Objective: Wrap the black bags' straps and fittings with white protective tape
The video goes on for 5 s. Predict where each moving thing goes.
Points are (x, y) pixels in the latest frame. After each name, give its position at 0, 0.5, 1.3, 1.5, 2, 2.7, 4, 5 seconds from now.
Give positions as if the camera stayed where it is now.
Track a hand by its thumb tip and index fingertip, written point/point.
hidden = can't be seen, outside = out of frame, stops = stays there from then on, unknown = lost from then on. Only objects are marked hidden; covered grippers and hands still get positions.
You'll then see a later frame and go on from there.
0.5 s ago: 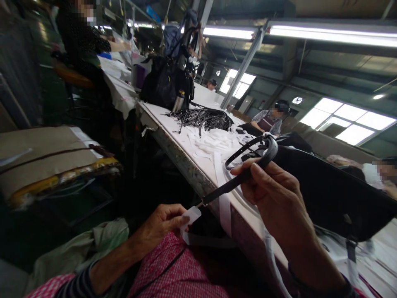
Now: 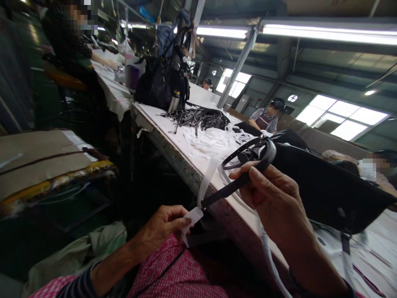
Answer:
black strap with metal clasps: (243, 180) (248, 184) (279, 208) (288, 212) (273, 201) (261, 212) (255, 199) (260, 186)
long white protective sleeve: (189, 228) (199, 234) (209, 233) (216, 242) (215, 242) (211, 246) (220, 230) (216, 232)
left hand: (191, 219)/(191, 227) (196, 222)/(197, 228) (214, 221)/(214, 231) (222, 226)/(222, 240) (230, 220)/(227, 240) (231, 225)/(226, 238) (232, 246)/(228, 232) (240, 199)/(237, 212)
right hand: (249, 168)/(240, 168) (252, 175)/(243, 175) (289, 195)/(274, 195) (296, 201)/(282, 203) (266, 205)/(253, 210) (268, 192)/(250, 187) (251, 203)/(249, 199) (291, 155)/(267, 162)

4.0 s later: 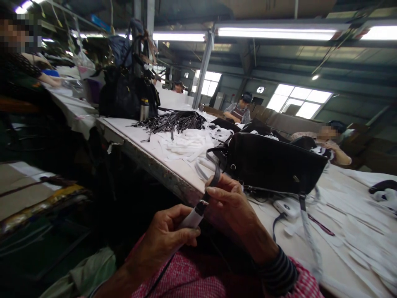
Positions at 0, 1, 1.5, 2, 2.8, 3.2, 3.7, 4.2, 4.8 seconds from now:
black strap with metal clasps: (211, 185) (213, 173) (202, 164) (191, 130) (173, 54) (216, 51) outside outside (295, 15)
long white protective sleeve: (190, 222) (179, 223) (161, 215) (138, 190) (91, 169) (111, 165) (119, 150) (115, 160) (150, 199)
left hand: (200, 232)/(199, 221) (197, 189)/(200, 201) (185, 174)/(174, 194) (162, 147)/(158, 160) (149, 49)/(141, 74) (166, 38)/(158, 59) outside/(177, 10) (220, 5)/(205, 45) (265, 21)/(240, 65)
right hand: (207, 190)/(208, 187) (231, 142)/(217, 152) (222, 131)/(199, 131) (172, 124)/(155, 134) (182, 8)/(152, 37) outside/(137, 44) outside outside unknown

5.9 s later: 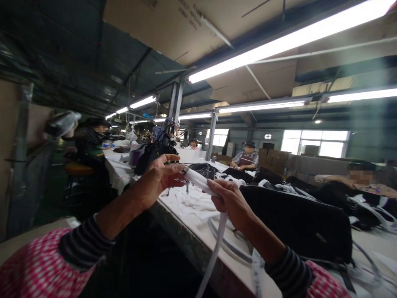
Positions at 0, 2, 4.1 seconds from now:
long white protective sleeve: (220, 217) (169, 205) (242, 265)
left hand: (186, 164)/(181, 160) (167, 195)/(170, 200) (245, 244)/(248, 251)
right hand: (206, 180)/(211, 195) (162, 219)/(168, 218) (252, 268)/(240, 273)

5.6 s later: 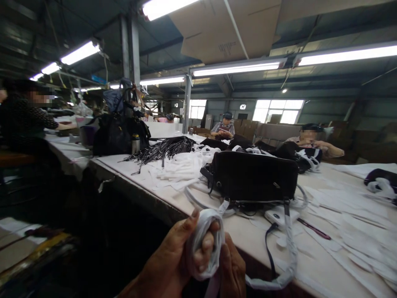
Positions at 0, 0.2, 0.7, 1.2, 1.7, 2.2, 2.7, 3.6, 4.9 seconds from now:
long white protective sleeve: (206, 240) (211, 227) (229, 179) (230, 172) (236, 177) (235, 179) (224, 162) (219, 167) (167, 199)
left hand: (204, 216)/(217, 232) (213, 211)/(224, 213) (232, 160)/(239, 161) (225, 153)/(236, 154) (252, 189)/(239, 186) (247, 183)/(241, 181) (234, 152)/(232, 151) (222, 158)/(227, 152) (145, 194)/(141, 189)
right hand: (224, 241)/(209, 244) (219, 244)/(205, 248) (228, 207)/(223, 207) (239, 203)/(227, 194) (234, 206)/(220, 216) (233, 203)/(217, 212) (231, 200)/(224, 202) (229, 209)/(227, 228) (230, 229)/(225, 229)

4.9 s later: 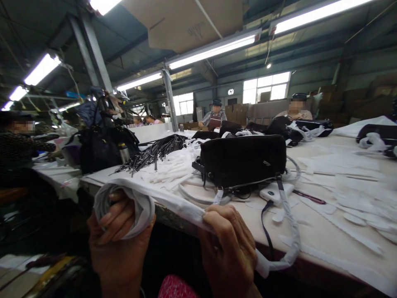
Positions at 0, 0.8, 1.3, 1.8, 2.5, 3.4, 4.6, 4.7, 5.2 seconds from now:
long white protective sleeve: (131, 207) (138, 201) (152, 192) (165, 197) (165, 183) (232, 200) (308, 215) (312, 213) (311, 218)
left hand: (107, 207)/(105, 201) (119, 196)/(119, 194) (131, 185)/(141, 180) (147, 189)/(159, 186) (153, 176)/(165, 168) (238, 222)/(234, 212) (313, 235)/(317, 235) (312, 231)/(316, 236) (323, 237)/(319, 229)
right hand: (209, 221)/(200, 223) (193, 220)/(186, 207) (199, 212)/(200, 226) (199, 210)/(199, 223) (198, 213)/(196, 224) (260, 215)/(258, 216) (332, 237)/(339, 244) (333, 240)/(331, 234) (324, 237)/(326, 235)

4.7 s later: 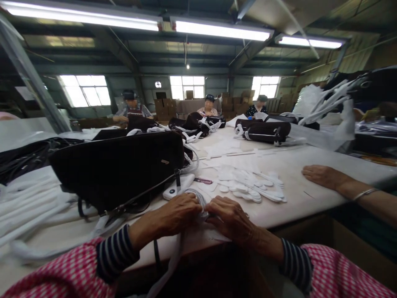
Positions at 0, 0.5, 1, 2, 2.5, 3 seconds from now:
long white protective sleeve: (195, 201) (197, 205) (197, 205) (200, 202) (200, 196) (201, 195)
left hand: (195, 219)/(196, 223) (201, 221)/(201, 213) (195, 219)/(200, 217) (196, 215)/(196, 214) (201, 211)/(201, 215) (195, 211)/(202, 212)
right hand: (207, 218)/(205, 214) (203, 218)/(206, 215) (205, 226)/(202, 204) (209, 212)/(205, 208) (210, 211)/(203, 206) (207, 212)/(202, 209)

